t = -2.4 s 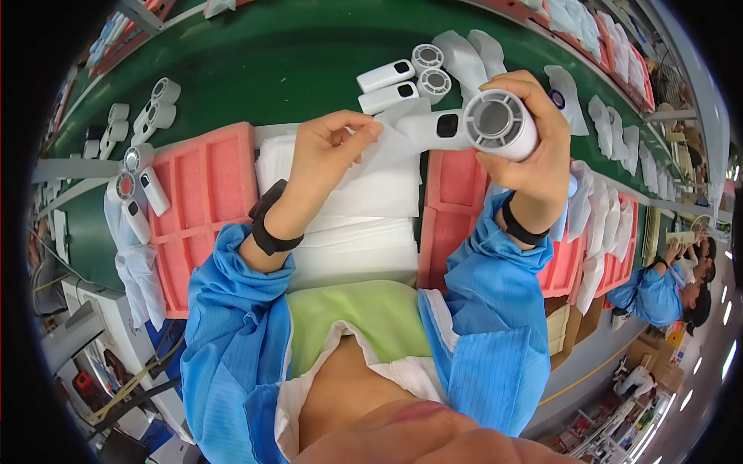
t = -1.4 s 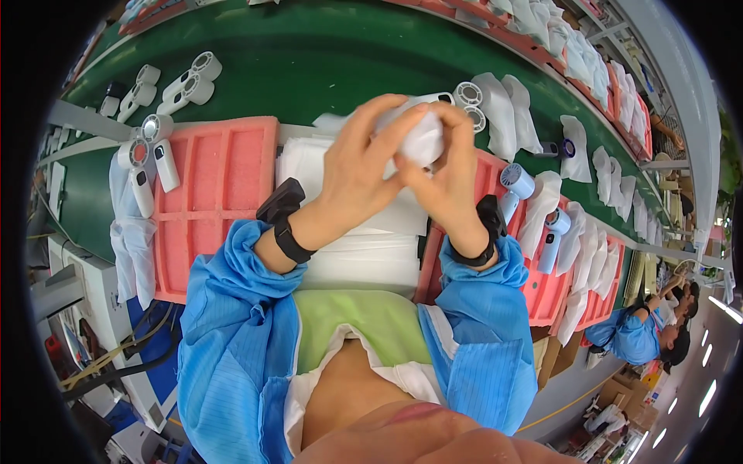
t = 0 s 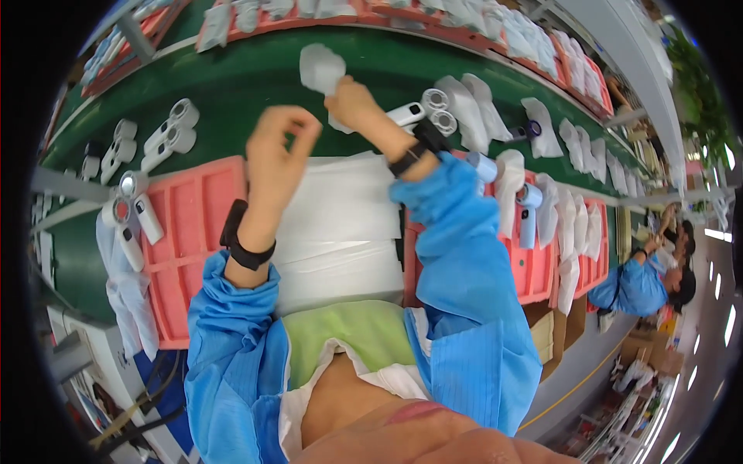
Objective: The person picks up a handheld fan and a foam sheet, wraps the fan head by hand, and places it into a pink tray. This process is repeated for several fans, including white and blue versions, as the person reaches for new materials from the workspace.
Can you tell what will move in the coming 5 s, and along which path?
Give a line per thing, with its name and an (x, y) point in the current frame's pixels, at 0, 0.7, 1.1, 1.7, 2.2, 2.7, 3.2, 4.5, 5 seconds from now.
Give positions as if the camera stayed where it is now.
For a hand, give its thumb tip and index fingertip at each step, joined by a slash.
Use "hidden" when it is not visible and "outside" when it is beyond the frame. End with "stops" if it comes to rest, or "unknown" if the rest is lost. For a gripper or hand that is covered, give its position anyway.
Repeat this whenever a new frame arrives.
dark purple handheld fan: (525, 131) (528, 113) (530, 102) (378, 138) (332, 158) (348, 133) (328, 122) hidden hidden
white handheld fan: (418, 108) (418, 108) (418, 108) (418, 108) (418, 108) (418, 108) (418, 108) (418, 108) (445, 100)
white foam sleeve: (326, 81) (376, 101) stops
white foam sleeve: hidden (321, 204) (316, 201) (325, 195) (295, 129) (341, 120) (327, 118) (550, 129) (550, 129)
left hand: (316, 127)/(308, 119) (368, 204)/(363, 201) (380, 206)/(375, 199) (339, 157)/(336, 161) (307, 152)/(305, 150) (336, 172)/(326, 123) (301, 156)/(265, 120) (356, 207)/(352, 192) (355, 211)/(350, 202)
right hand: (323, 102)/(336, 94) (524, 131)/(531, 123) (549, 107)/(557, 104) (426, 164)/(431, 99) (331, 172)/(326, 112) (324, 150)/(360, 98) (336, 165)/(339, 126) (519, 148)/(527, 120) (468, 106)/(469, 85)

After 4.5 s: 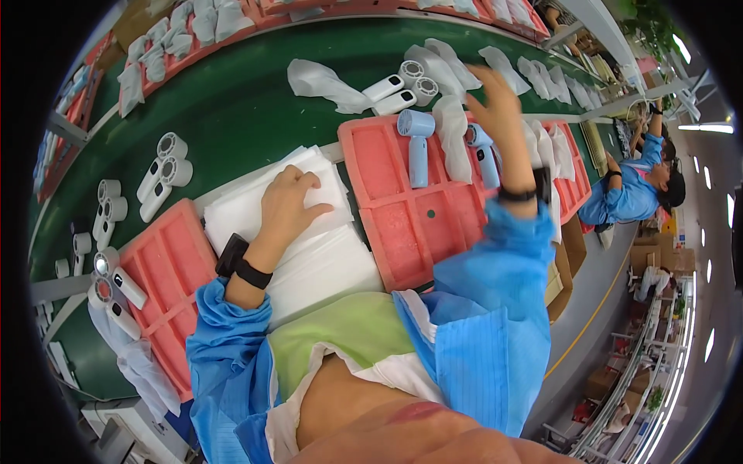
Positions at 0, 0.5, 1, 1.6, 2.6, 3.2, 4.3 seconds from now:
white handheld fan: (392, 81) (384, 71) (324, 139) (262, 173) (243, 158) (273, 102) hidden
white handheld fan: (405, 96) (405, 96) (405, 96) (405, 96) (405, 96) (405, 96) (445, 94)
white foam sleeve: (273, 200) (264, 209) (275, 202) (226, 166) (233, 160) (271, 103) (254, 112)
left hand: (322, 201)/(313, 188) (322, 205)/(314, 199) (279, 174)/(275, 178) (259, 186)/(251, 170) (264, 195)/(237, 183) (245, 172)/(227, 165) (312, 207)/(302, 195)
right hand: (468, 96)/(469, 66) (406, 70)/(403, 50) (355, 149)/(336, 102) (281, 182)/(242, 135) (275, 176)/(269, 142) (288, 132)/(290, 102) (447, 63)/(445, 55)

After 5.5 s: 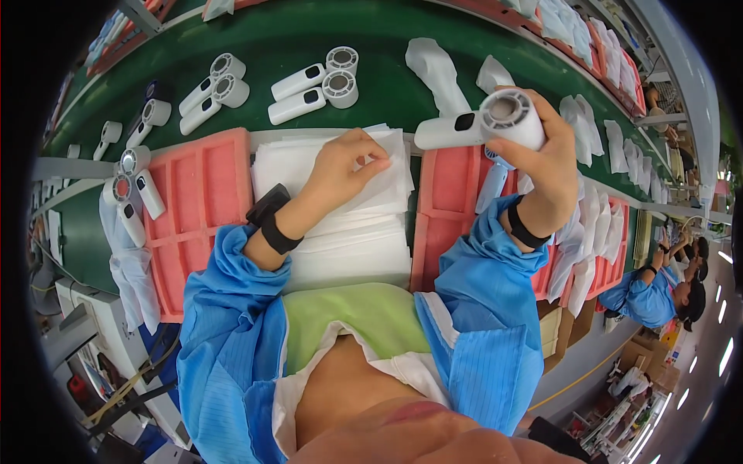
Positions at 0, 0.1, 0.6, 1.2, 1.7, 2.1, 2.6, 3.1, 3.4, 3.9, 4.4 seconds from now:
white handheld fan: (482, 123) (470, 127) (422, 119) (348, 121) (312, 133) (278, 137) (285, 105) (368, 54) hidden hidden hidden
white handheld fan: (313, 99) (313, 99) (313, 99) (313, 99) (313, 99) (313, 99) (313, 99) (313, 99) (313, 99) (342, 112) (237, 149)
white foam sleeve: (342, 172) (357, 164) (269, 142) (115, 159) (146, 144) (93, 186) hidden (311, 46) (415, 61) (393, 79) (393, 79)
white foam sleeve: hidden hidden hidden hidden hidden hidden hidden (322, 178) (315, 177) (330, 176) (333, 166)
left hand: (387, 166)/(383, 159) (376, 159)/(376, 152) (351, 139)/(354, 133) (307, 112)/(305, 106) (356, 173)/(366, 154) (339, 149)/(330, 98) (320, 147)/(290, 113) (315, 123)/(303, 114) (377, 184)/(372, 172) (371, 175)/(366, 170) (339, 143)/(336, 144)
right hand: (486, 146)/(497, 94) (481, 151)/(489, 94) (431, 153)/(441, 90) (376, 156)/(401, 87) (347, 144)/(350, 88) (339, 166)/(360, 86) (357, 139)/(364, 102) (395, 105)/(406, 81) (432, 96)/(444, 68) (381, 113)/(396, 82) (411, 144)/(423, 90)

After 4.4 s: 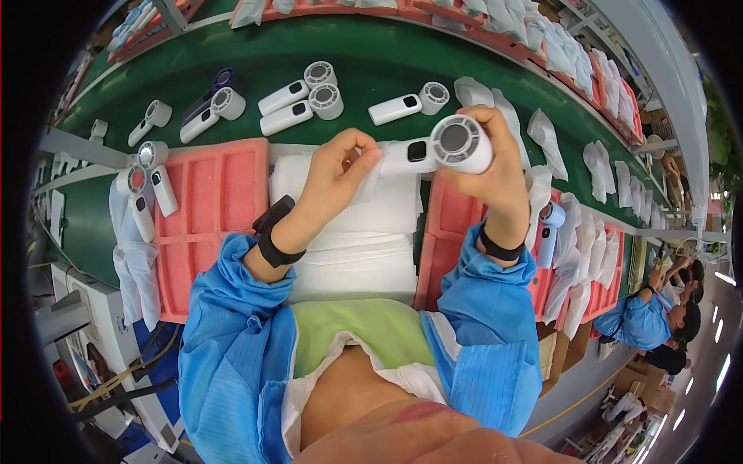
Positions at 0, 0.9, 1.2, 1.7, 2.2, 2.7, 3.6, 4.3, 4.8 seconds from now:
white handheld fan: (435, 150) (289, 141) (249, 143) (250, 133) (293, 132) (183, 181) hidden hidden hidden
white handheld fan: (410, 104) (410, 104) (410, 104) (410, 104) (410, 104) (410, 104) (457, 120) (346, 144) (348, 143)
white foam sleeve: (369, 180) (372, 133) (351, 144) (347, 134) (347, 134) (356, 154) (376, 93) stops
white foam sleeve: hidden hidden hidden hidden hidden hidden (315, 199) (176, 147) (228, 136)
left hand: (378, 158)/(373, 159) (382, 195)/(401, 169) (360, 167)/(364, 128) (349, 160)/(326, 123) (323, 140)/(309, 129) (313, 112)/(315, 110) (389, 188)/(384, 185) (335, 131)/(338, 135) (361, 175)/(362, 154)
right hand: (447, 167)/(463, 120) (383, 163)/(402, 105) (367, 177)/(388, 112) (377, 164)/(385, 130) (365, 181)/(378, 150) (390, 175)/(390, 155) (474, 121)/(477, 100) (366, 170)/(382, 115) (360, 160)/(361, 112)

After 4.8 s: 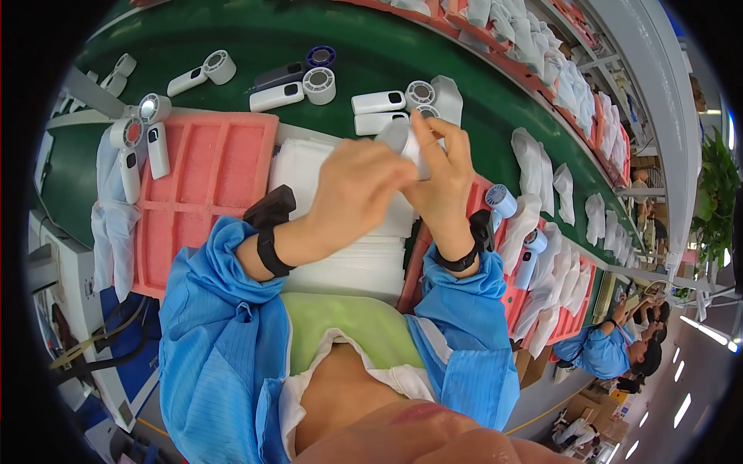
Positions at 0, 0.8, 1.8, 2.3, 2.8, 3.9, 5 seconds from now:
white handheld fan: (413, 151) (414, 129) (505, 120) hidden hidden hidden hidden
white handheld fan: (390, 122) (390, 122) (390, 122) (444, 142) (480, 143) (443, 161) (407, 143)
white foam sleeve: (398, 139) (424, 123) (514, 121) (545, 167) stops
white foam sleeve: hidden hidden (353, 188) (352, 184) (388, 188) (414, 140) (455, 152)
left hand: (401, 179)/(410, 160) (387, 161)/(380, 118) (402, 179)/(394, 172) (402, 205)/(396, 196) (398, 170)/(391, 167) (381, 126)/(382, 123) (403, 178)/(410, 130)
right hand: (395, 162)/(414, 117) (392, 169)/(404, 131) (486, 141)/(495, 134) (450, 147)/(464, 127) (459, 150)/(483, 126) (438, 186)/(472, 150) (394, 179)/(411, 139)

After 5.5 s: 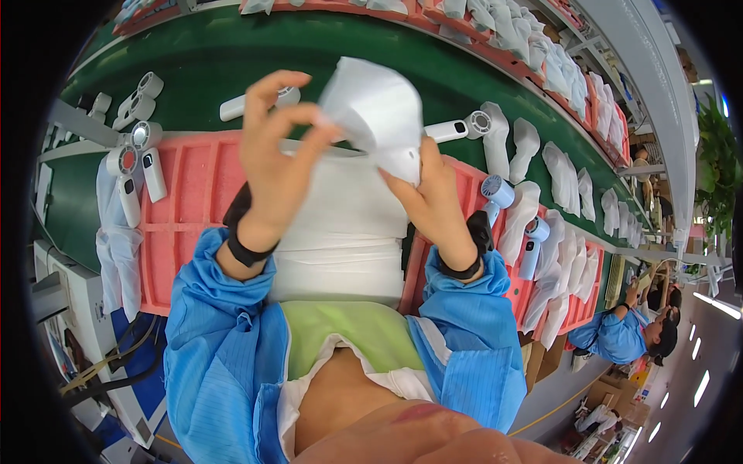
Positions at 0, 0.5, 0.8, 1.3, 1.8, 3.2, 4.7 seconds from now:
white handheld fan: (457, 128) (457, 128) (472, 135) (477, 145) (352, 153) (349, 122) hidden
white handheld fan: (308, 113) (308, 113) (308, 113) (308, 113) (308, 113) (308, 113) (413, 136)
white foam sleeve: (375, 114) (415, 99) (424, 101) stops
white foam sleeve: hidden (332, 189) (340, 186) (361, 187) (357, 138) (376, 120) (492, 128)
left hand: (339, 130)/(326, 122) (394, 209)/(389, 197) (395, 205)/(388, 197) (383, 175)/(374, 171) (346, 125)/(350, 123) (350, 149)/(330, 101) (379, 190)/(372, 186)
right hand: (387, 169)/(403, 142) (426, 115)/(436, 112) (484, 133)/(485, 119) (506, 150)/(527, 114) (385, 163)/(408, 117) (366, 173)/(376, 130) (437, 143)/(450, 123)

